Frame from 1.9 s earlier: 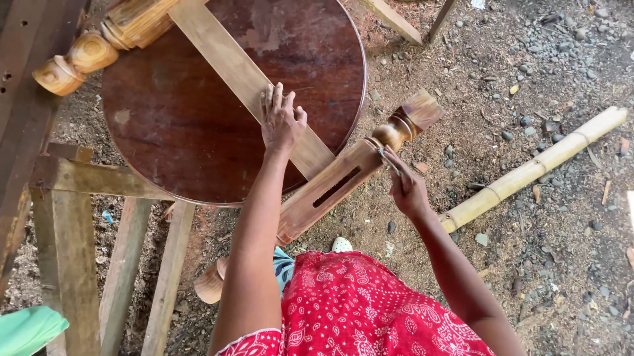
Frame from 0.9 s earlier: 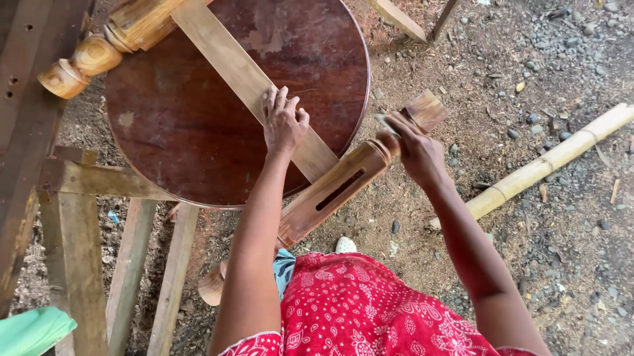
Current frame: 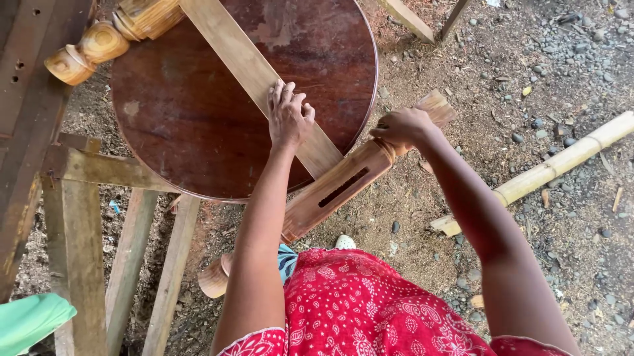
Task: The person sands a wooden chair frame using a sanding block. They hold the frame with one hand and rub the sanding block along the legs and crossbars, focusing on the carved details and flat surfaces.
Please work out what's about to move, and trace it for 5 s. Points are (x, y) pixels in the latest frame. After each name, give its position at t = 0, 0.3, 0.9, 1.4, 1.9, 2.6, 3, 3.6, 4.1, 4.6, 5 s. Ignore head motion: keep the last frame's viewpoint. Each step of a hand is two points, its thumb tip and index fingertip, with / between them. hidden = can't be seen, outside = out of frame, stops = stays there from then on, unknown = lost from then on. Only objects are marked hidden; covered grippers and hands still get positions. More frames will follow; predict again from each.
dark sanding block: (401, 147) (403, 155) (386, 131) (398, 146) (401, 129) (397, 126) (403, 133) (412, 144) (416, 157) (421, 169) (424, 179)
right hand: (372, 133)/(384, 138) (398, 163)/(398, 146) (379, 133)/(373, 127) (399, 156)/(393, 142) (390, 152)/(384, 138) (390, 146)/(382, 137) (378, 134)/(379, 133) (406, 153)/(398, 142) (385, 139)/(388, 142) (392, 149)/(390, 150) (424, 182)/(426, 167)

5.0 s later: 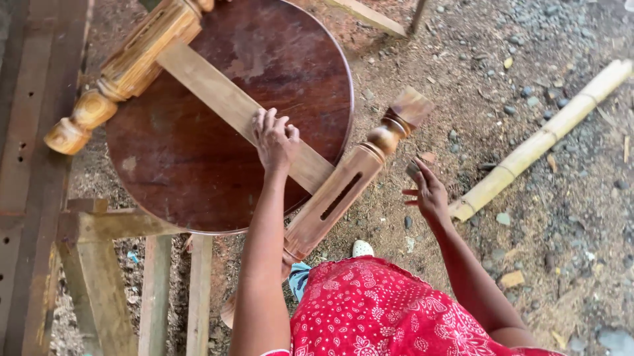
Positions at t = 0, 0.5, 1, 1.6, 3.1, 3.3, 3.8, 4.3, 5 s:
dark sanding block: (414, 172) (393, 168) (393, 160) (393, 147) hidden (371, 131) (391, 152) (379, 147) (362, 139)
right hand: (415, 175)/(414, 160) (405, 160)/(392, 158) (401, 157)/(394, 157) (389, 137)/(376, 144) (410, 135)/(382, 129) (412, 134)/(373, 122) (405, 136)/(379, 130) (410, 129)/(386, 127) (407, 135)/(378, 124)

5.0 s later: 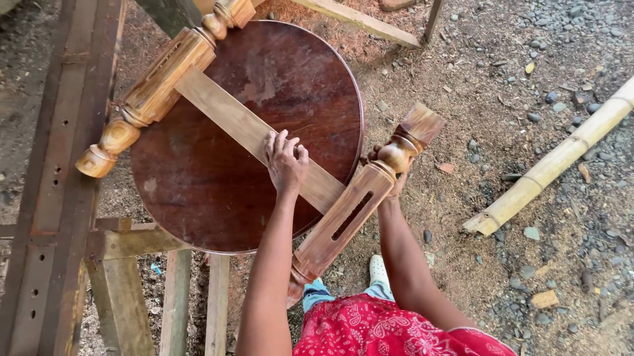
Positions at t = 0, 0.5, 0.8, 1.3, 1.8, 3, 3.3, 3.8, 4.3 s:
dark sanding block: (371, 158) (397, 175) (386, 169) (368, 160) hidden (372, 151) (369, 155) (369, 155) hidden
right hand: (417, 153)/(387, 143) (401, 152)/(385, 147) (389, 143)/(385, 147) (419, 159)/(393, 145) (425, 154)/(384, 141) (420, 158)/(386, 130) (415, 148)/(388, 140) (401, 142)/(380, 139) (418, 153)/(395, 140)

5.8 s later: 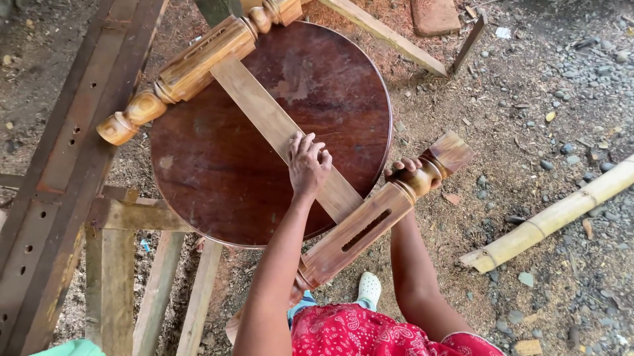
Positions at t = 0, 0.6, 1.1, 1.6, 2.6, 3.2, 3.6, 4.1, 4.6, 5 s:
wooden chair frame with turned legs: (285, 139) (283, 137) (283, 137) (285, 137) (292, 139) (285, 141) (274, 132) (271, 147) (274, 136) (290, 132)
dark sanding block: hidden hidden (421, 194) (418, 184) hidden (414, 183) (404, 171) (404, 184) (410, 176) (387, 174)
left hand: (324, 152)/(322, 146) (323, 152)/(321, 147) (323, 152)/(321, 148) (324, 151)/(322, 146) (327, 149)/(326, 144) (322, 150)/(320, 145) (408, 200)/(418, 185) (400, 212)/(406, 183) (413, 213)/(407, 170) (410, 191)/(391, 166)
right hand: (447, 187)/(424, 169) (414, 167)/(408, 170) (426, 179)/(417, 179) (423, 155)/(415, 162) (441, 182)/(421, 162) (420, 158)/(412, 161) (412, 152)/(402, 155) (417, 191)/(404, 183) (414, 185)/(408, 195) (435, 138)/(434, 123)

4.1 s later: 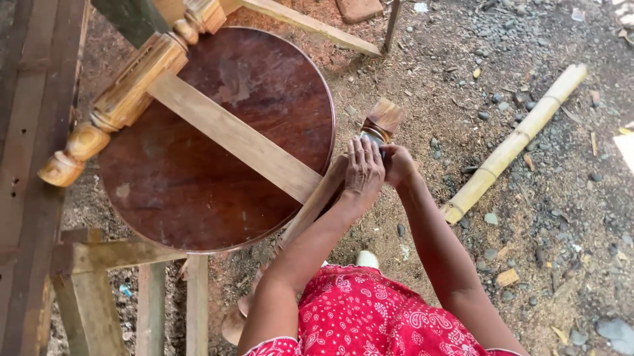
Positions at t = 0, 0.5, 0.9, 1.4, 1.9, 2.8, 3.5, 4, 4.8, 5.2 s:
wooden chair frame with turned legs: (236, 136) (235, 124) (249, 113) (243, 106) (239, 96) (257, 113) (253, 113) (253, 121) (254, 103) (249, 104)
dark sanding block: (371, 141) (374, 132) (353, 136) (353, 129) (354, 133) (356, 141) hidden hidden (353, 140) (345, 134)
left hand: (373, 168)/(371, 139) (385, 165)/(369, 126) (377, 146)/(355, 127) (378, 144)/(349, 131) (382, 133)/(371, 140) (374, 142)/(365, 120) (384, 132)/(373, 134) (371, 140)/(356, 123) (367, 144)/(360, 122) (361, 137)/(348, 120)
right hand: (383, 145)/(371, 142) (380, 140)/(377, 152) (387, 89)/(382, 75) (369, 100)/(364, 95) (372, 99)/(367, 97) (371, 99)/(369, 99) (373, 96)/(369, 97) (372, 99)/(369, 102) (372, 121)/(363, 112) (370, 118)/(369, 115)

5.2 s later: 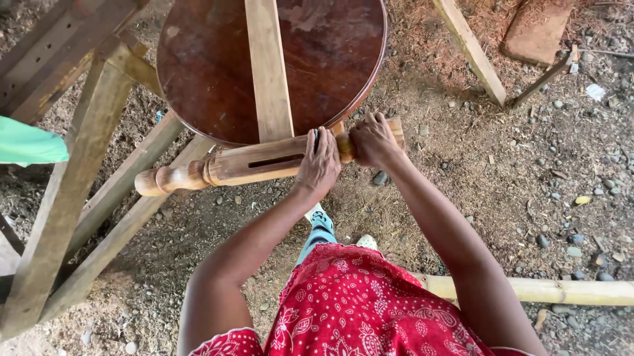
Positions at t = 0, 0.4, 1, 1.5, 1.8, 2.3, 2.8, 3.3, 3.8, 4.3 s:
wooden chair frame with turned legs: (266, 49) (270, 44) (270, 50) (274, 51) (278, 45) (272, 46) (270, 62) (269, 65) (274, 63) (275, 69)
dark sanding block: (318, 141) (333, 141) (319, 147) (330, 144) hidden hidden hidden hidden hidden hidden
left hand: (328, 155)/(331, 133) (340, 166)/(326, 138) (331, 165)/(329, 148) (330, 160)/(330, 141) (325, 154)/(328, 130) (321, 160)/(320, 136) (329, 164)/(328, 154) (327, 173)/(330, 152) (350, 172)/(341, 165) (329, 177)/(337, 161)
right hand: (359, 150)/(361, 148) (363, 152)/(359, 141) (355, 153)/(359, 145) (353, 154)/(356, 145) (354, 151)/(356, 144) (356, 160)/(355, 144) (360, 167)/(359, 157) (359, 171)/(360, 156) stops

